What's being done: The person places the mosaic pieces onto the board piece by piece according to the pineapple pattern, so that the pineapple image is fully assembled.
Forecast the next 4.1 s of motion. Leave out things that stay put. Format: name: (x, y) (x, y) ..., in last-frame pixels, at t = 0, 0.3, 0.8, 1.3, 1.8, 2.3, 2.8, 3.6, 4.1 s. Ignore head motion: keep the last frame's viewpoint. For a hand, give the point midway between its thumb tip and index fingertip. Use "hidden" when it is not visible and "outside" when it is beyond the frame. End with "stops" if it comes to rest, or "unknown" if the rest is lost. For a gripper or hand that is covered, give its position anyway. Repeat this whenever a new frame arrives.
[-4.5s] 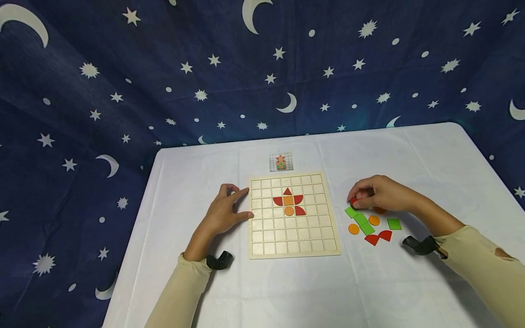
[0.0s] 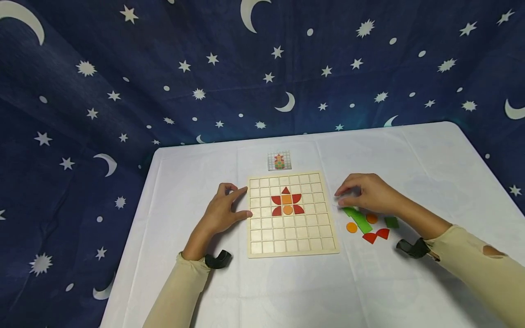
green square tile: (349, 210) (349, 210) (349, 210) (346, 209) (332, 203) (310, 207) (293, 215) (289, 220) (289, 220)
right hand: (339, 202) (349, 210) (349, 214) (348, 211) (334, 203) (313, 206) (297, 214) (292, 220) (294, 220)

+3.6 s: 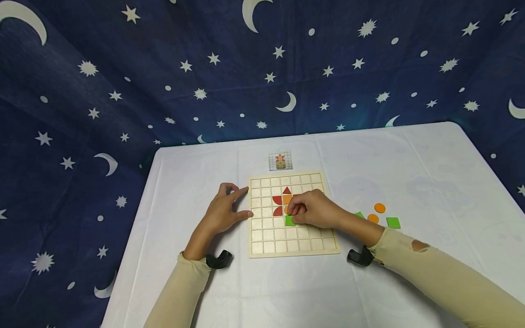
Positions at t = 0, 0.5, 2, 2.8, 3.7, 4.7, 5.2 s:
orange circle tile: (380, 208) (380, 208) (380, 208) (380, 208) (380, 207) (350, 205) (319, 210)
right hand: (294, 220) (296, 221) (334, 210) (381, 210) (382, 212) (351, 208) (320, 213)

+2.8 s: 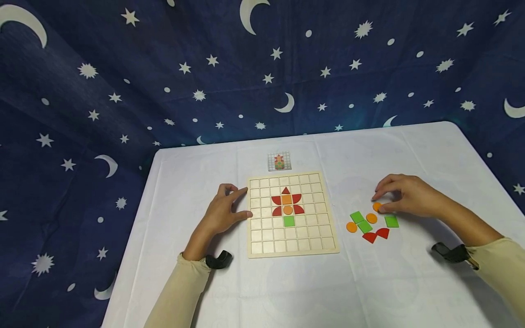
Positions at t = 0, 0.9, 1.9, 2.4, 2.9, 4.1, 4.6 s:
orange circle tile: (377, 207) (378, 206) (348, 205) (317, 210) (302, 218) stops
right hand: (379, 209) (380, 211) (349, 208) (318, 213) (302, 221) (302, 224) (327, 210)

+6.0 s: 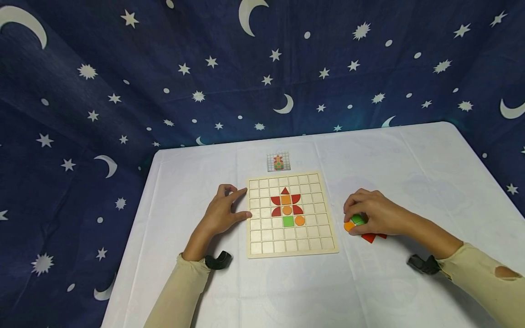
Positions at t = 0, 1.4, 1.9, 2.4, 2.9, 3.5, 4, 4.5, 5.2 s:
orange circle tile: (349, 226) (286, 224) (279, 223) stops
right hand: (349, 232) (287, 228) (278, 228) (277, 227) (277, 225) (301, 214) (344, 206) (371, 219) (374, 222)

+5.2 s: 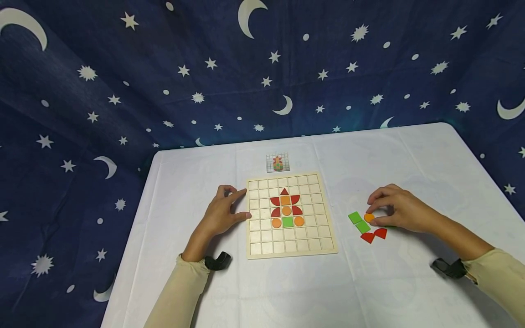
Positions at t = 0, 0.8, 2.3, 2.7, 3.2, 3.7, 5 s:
orange circle tile: (369, 218) (353, 216) (290, 231) stops
right hand: (373, 223) (355, 220) (291, 235) (291, 237) (292, 238) (320, 218) (357, 220)

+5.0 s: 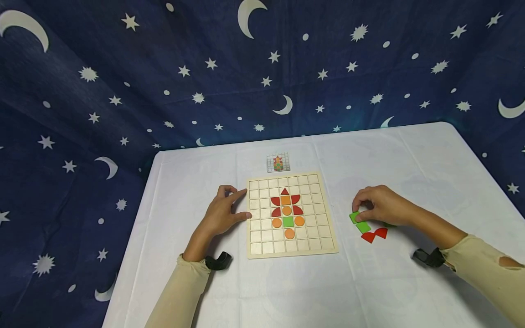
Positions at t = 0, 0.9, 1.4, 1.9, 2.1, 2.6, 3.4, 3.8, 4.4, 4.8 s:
green square tile: (355, 218) (323, 218) (307, 226) (302, 230) stops
green square tile: (389, 222) (389, 222) (389, 222) (389, 222) (389, 222) (389, 222) (389, 222) (389, 222) (384, 214) (380, 207)
right hand: (357, 220) (325, 219) (310, 227) (306, 231) (306, 231) (304, 232) (330, 222) (371, 219) (387, 218) (384, 210)

